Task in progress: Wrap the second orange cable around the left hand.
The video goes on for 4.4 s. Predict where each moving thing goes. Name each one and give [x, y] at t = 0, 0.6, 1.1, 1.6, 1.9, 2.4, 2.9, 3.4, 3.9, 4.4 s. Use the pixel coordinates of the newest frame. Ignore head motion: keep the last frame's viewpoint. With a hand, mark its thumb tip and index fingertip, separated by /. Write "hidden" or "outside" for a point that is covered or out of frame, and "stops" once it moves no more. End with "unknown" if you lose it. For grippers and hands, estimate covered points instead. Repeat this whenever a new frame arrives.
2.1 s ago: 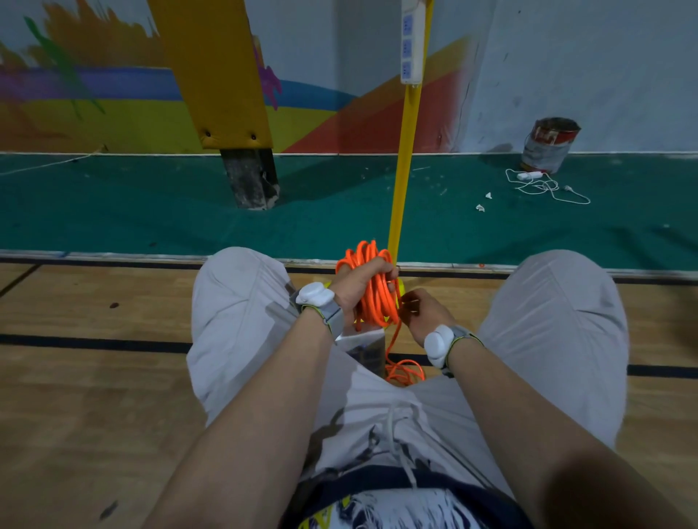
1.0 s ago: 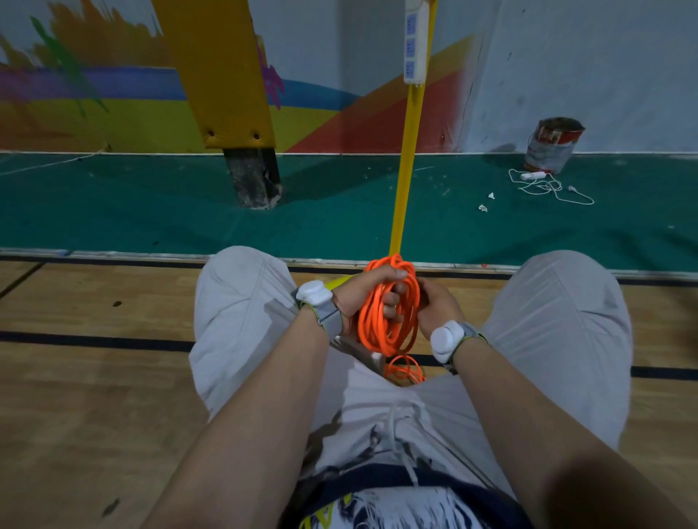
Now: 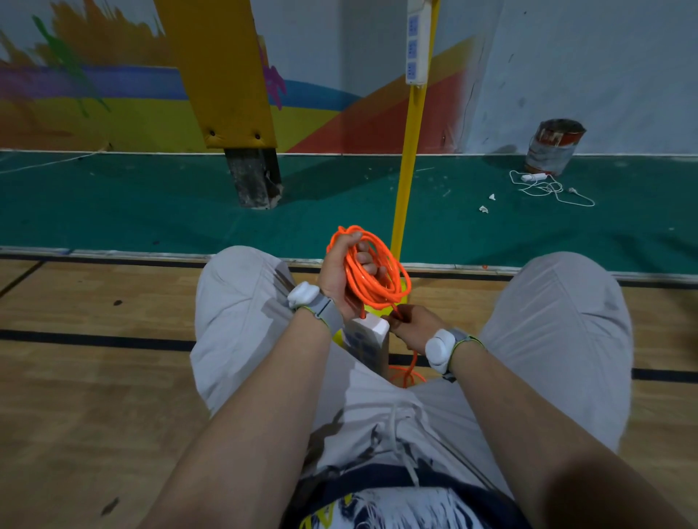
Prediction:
orange extension cable with white power strip: [371, 270] [349, 263] [340, 253] [331, 254] [331, 257] [340, 267] [346, 272] [361, 290] [375, 302] [372, 297]
left hand: [363, 238]/[367, 252] [364, 239]/[361, 249] [367, 236]/[361, 252] [355, 243]/[355, 267] [356, 250]/[361, 272] [367, 258]/[363, 280] [374, 270]/[375, 280] [390, 278]/[382, 291] [409, 285]/[396, 296] [397, 283]/[391, 289]
right hand: [384, 316]/[391, 324] [381, 324]/[397, 335] [381, 335]/[399, 345] [388, 329]/[410, 345] [399, 308]/[417, 325] [415, 286]/[403, 271] [401, 303]/[406, 303] [391, 289]/[406, 284] [405, 284]/[415, 284] [418, 288]/[418, 277]

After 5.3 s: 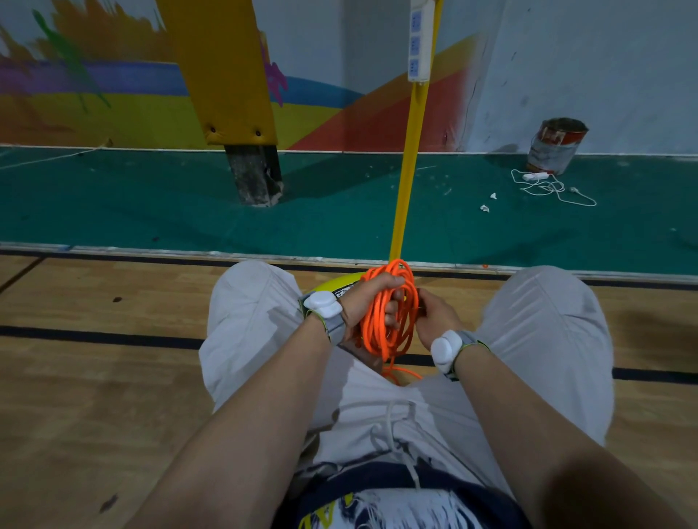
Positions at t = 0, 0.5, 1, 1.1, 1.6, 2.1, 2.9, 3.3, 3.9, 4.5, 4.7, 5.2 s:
orange extension cable with white power strip: [389, 311] [385, 299] [377, 281] [371, 279] [365, 274] [351, 269] [348, 272] [351, 273] [333, 268] [324, 261] [319, 260] [334, 263]
left hand: [406, 283]/[399, 300] [392, 266]/[390, 285] [367, 249]/[372, 266] [363, 247]/[369, 264] [356, 245]/[362, 261] [346, 242]/[351, 255] [347, 243]/[346, 259] [354, 244]/[351, 260] [339, 241]/[338, 253] [336, 235]/[334, 255] [337, 236]/[331, 262] [365, 251]/[364, 273]
right hand: [419, 314]/[405, 295] [411, 310]/[404, 305] [412, 283]/[409, 314] [407, 290]/[402, 321] [414, 281]/[408, 291] [405, 296]/[409, 292] [430, 263]/[414, 292] [425, 262]/[427, 310] [385, 325]/[395, 342] [388, 339]/[403, 351] [391, 336]/[409, 345] [386, 318]/[413, 332]

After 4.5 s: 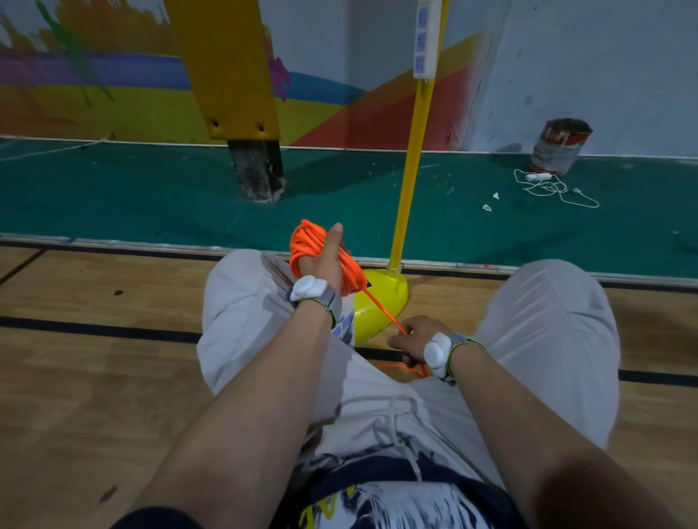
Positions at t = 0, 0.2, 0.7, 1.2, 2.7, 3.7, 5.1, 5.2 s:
orange extension cable with white power strip: [326, 257] [322, 256] [337, 259] [368, 280] [387, 301] [384, 282] [351, 257] [349, 256]
left hand: [339, 231]/[337, 252] [340, 233]/[333, 259] [368, 248]/[366, 270] [389, 273]/[382, 276] [401, 282]/[398, 290] [383, 254]/[380, 268] [368, 230]/[362, 251] [367, 228]/[356, 243]
right hand: [388, 336]/[403, 348] [392, 333]/[410, 343] [388, 315]/[414, 329] [394, 287]/[402, 295] [429, 272]/[427, 269] [395, 324]/[391, 305] [385, 330]/[391, 340] [384, 329]/[390, 335]

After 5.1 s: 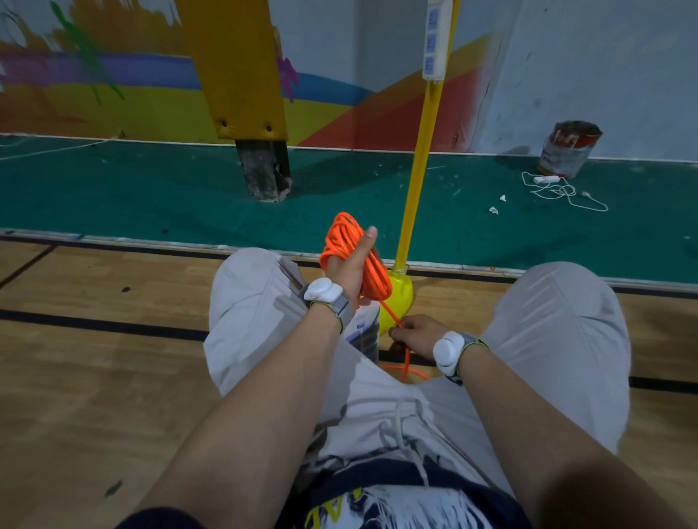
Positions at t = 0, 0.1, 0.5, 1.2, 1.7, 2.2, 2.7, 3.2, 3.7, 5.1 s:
orange extension cable with white power strip: [358, 257] [356, 257] [350, 250] [340, 243] [341, 241] [345, 249] [350, 263] [368, 289] [383, 303] [401, 308]
left hand: [376, 230]/[369, 251] [375, 228]/[363, 243] [385, 238]/[358, 264] [388, 242]/[361, 271] [390, 248]/[371, 259] [389, 260]/[362, 283] [391, 266]/[368, 285] [407, 270]/[384, 264] [405, 254]/[404, 297] [413, 296]/[409, 304]
right hand: [391, 330]/[397, 340] [390, 330]/[396, 336] [390, 339]/[399, 349] [394, 337]/[410, 348] [396, 341]/[414, 356] [395, 307]/[401, 310] [398, 287]/[408, 288] [403, 282]/[425, 284] [415, 274]/[431, 281] [440, 283]/[431, 272]

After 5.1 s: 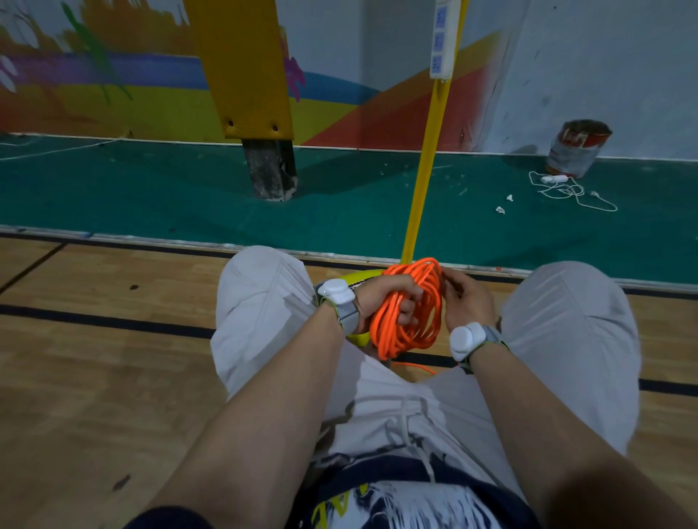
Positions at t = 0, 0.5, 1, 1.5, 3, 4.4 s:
orange extension cable with white power strip: [407, 308] [403, 298] [401, 286] [390, 275] [353, 256] [338, 244]
left hand: [420, 296]/[415, 303] [406, 251]/[408, 286] [388, 243]/[403, 273] [376, 229]/[387, 259] [377, 239]/[370, 251] [375, 235]/[354, 267]
right hand: [446, 282]/[437, 271] [438, 298]/[427, 279] [423, 315]/[428, 303] [415, 301]/[411, 315] [397, 319]/[409, 337] [400, 334]/[413, 350]

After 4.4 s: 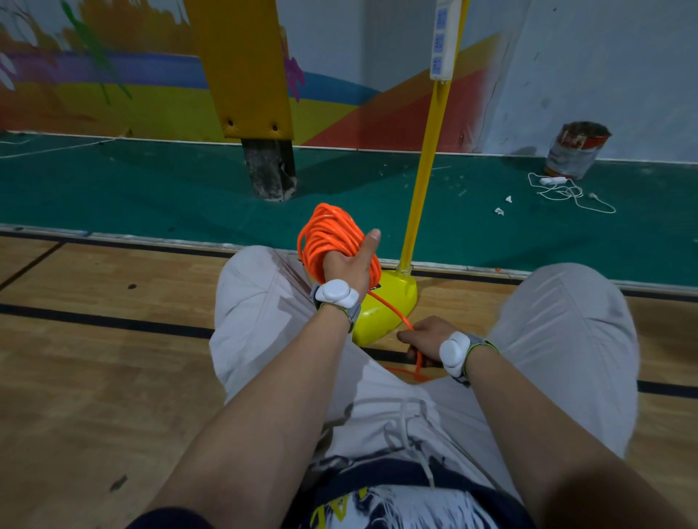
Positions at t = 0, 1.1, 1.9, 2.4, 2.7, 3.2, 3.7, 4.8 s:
orange extension cable with white power strip: [337, 244] [345, 252] [389, 293] [382, 283] [372, 270] [389, 289] [399, 294] [397, 281]
left hand: [375, 235]/[354, 268] [391, 249]/[358, 275] [429, 267]/[414, 282] [417, 292]/[395, 289] [403, 272]/[387, 277] [408, 254]/[405, 281] [400, 248]/[406, 282] [373, 228]/[399, 268]
right hand: [399, 335]/[412, 351] [406, 298]/[405, 304] [418, 281]/[431, 280] [430, 275]/[423, 282] [420, 302]/[413, 303] [444, 262]/[443, 259] [436, 292]/[432, 286] [406, 321]/[402, 308]

